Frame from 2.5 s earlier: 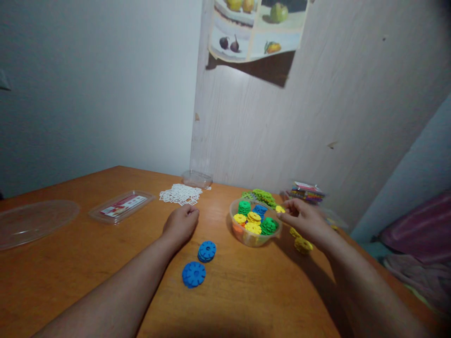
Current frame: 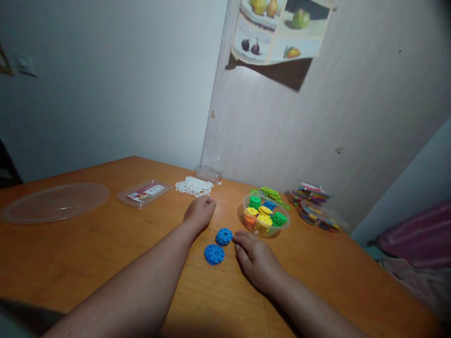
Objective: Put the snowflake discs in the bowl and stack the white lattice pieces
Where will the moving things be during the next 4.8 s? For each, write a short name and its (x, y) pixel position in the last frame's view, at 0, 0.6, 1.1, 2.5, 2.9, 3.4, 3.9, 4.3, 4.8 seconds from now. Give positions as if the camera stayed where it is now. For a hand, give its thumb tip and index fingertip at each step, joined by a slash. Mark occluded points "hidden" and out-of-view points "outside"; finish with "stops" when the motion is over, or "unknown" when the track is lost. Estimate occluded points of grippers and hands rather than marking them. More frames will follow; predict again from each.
yellow snowflake disc: hidden hidden hidden (255, 256) (255, 257) (266, 211) hidden hidden hidden
right hand: (240, 249)/(229, 242) (262, 238)/(255, 234) (256, 266)/(258, 255) (266, 235)/(267, 239) (258, 269)/(256, 258) (265, 217)/(267, 209) (266, 219)/(268, 223) (255, 269)/(254, 256) (256, 270)/(256, 257)

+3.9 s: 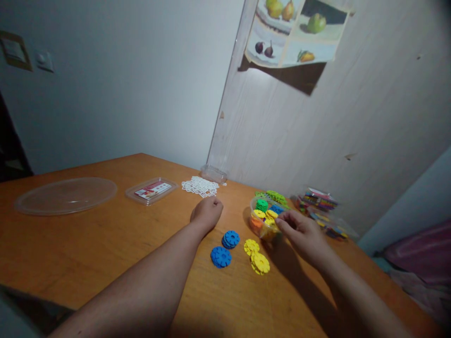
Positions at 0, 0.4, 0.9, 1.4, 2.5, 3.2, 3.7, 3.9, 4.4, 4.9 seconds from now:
yellow snowflake disc: hidden hidden hidden hidden (260, 261) (270, 245) (269, 212) hidden hidden hidden
yellow snowflake disc: hidden hidden hidden hidden hidden (258, 263) (258, 263) (258, 263) (258, 260) (270, 215)
right hand: (275, 223)/(276, 228) (262, 274)/(261, 261) (264, 276)/(263, 262) (265, 273)/(264, 263) (267, 263)/(269, 262) (272, 253)/(270, 246) (266, 208)/(267, 207) (274, 219)/(273, 223) (259, 269)/(262, 264) (270, 222)/(270, 217)

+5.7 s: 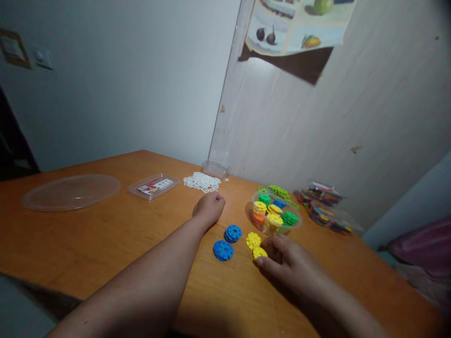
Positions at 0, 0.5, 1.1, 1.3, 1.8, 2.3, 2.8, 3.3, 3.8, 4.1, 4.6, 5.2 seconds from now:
yellow snowflake disc: (260, 253) (266, 246) hidden hidden hidden hidden hidden hidden hidden hidden hidden hidden
yellow snowflake disc: hidden hidden (261, 257) (261, 257) (260, 256) (276, 221) (262, 206) hidden hidden hidden hidden hidden
right hand: (262, 259)/(267, 258) (269, 252)/(267, 247) (284, 220)/(283, 222) (273, 249)/(278, 256) (263, 263)/(264, 258) (278, 231)/(276, 224) (265, 204)/(266, 205) (263, 203)/(258, 205) (263, 203)/(262, 209) (263, 203)/(262, 209) (278, 205)/(280, 210) (276, 208)/(276, 210)

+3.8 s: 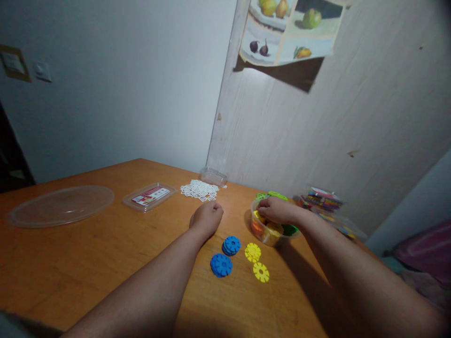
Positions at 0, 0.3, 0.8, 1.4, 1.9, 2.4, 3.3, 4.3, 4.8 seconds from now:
left hand: (219, 210)/(220, 215) (219, 210)/(220, 216) (219, 210)/(220, 215) (220, 211)/(220, 216) (219, 211)/(219, 216) (219, 211)/(217, 216) (228, 209)/(224, 212) (260, 266)/(254, 251) (256, 263)/(251, 246)
right hand: (262, 212)/(261, 217) (262, 211)/(262, 217) (278, 212)/(280, 218) (276, 216)/(276, 218) (314, 216)/(313, 226) (320, 221)/(317, 235) (306, 225)/(297, 229) (299, 224)/(294, 232) (299, 225)/(295, 233)

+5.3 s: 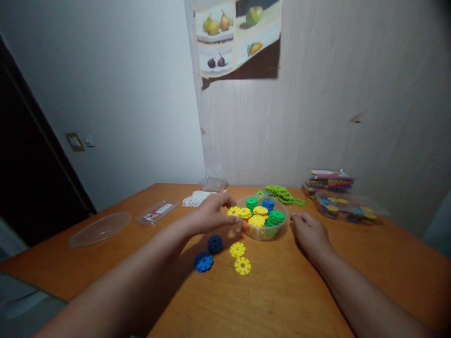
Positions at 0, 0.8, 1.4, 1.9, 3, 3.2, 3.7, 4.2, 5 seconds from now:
yellow snowflake disc: (242, 266) (242, 266) (245, 273) (243, 279) (255, 211) hidden hidden hidden hidden
left hand: (238, 221)/(235, 210) (242, 248)/(241, 245) (244, 282)/(251, 274) (245, 300)/(243, 277) (252, 216)/(258, 215) (255, 218)/(267, 220) (259, 221)/(267, 225) (239, 238)/(241, 242) (239, 256)/(244, 251)

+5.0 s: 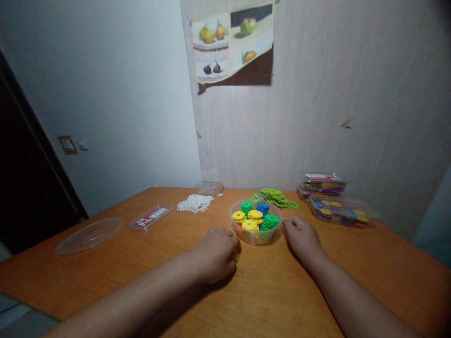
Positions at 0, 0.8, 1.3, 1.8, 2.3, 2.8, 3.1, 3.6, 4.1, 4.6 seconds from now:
yellow snowflake disc: (237, 254) (236, 256) (250, 211) hidden hidden hidden hidden hidden hidden hidden
left hand: (233, 261)/(238, 257) (236, 268)/(237, 255) (250, 219)/(250, 208) (246, 213)/(246, 210) (239, 226)/(246, 224) (258, 223)/(261, 224) (252, 219)/(251, 218) (233, 263)/(237, 255) (228, 264)/(230, 255) (229, 255)/(228, 249)

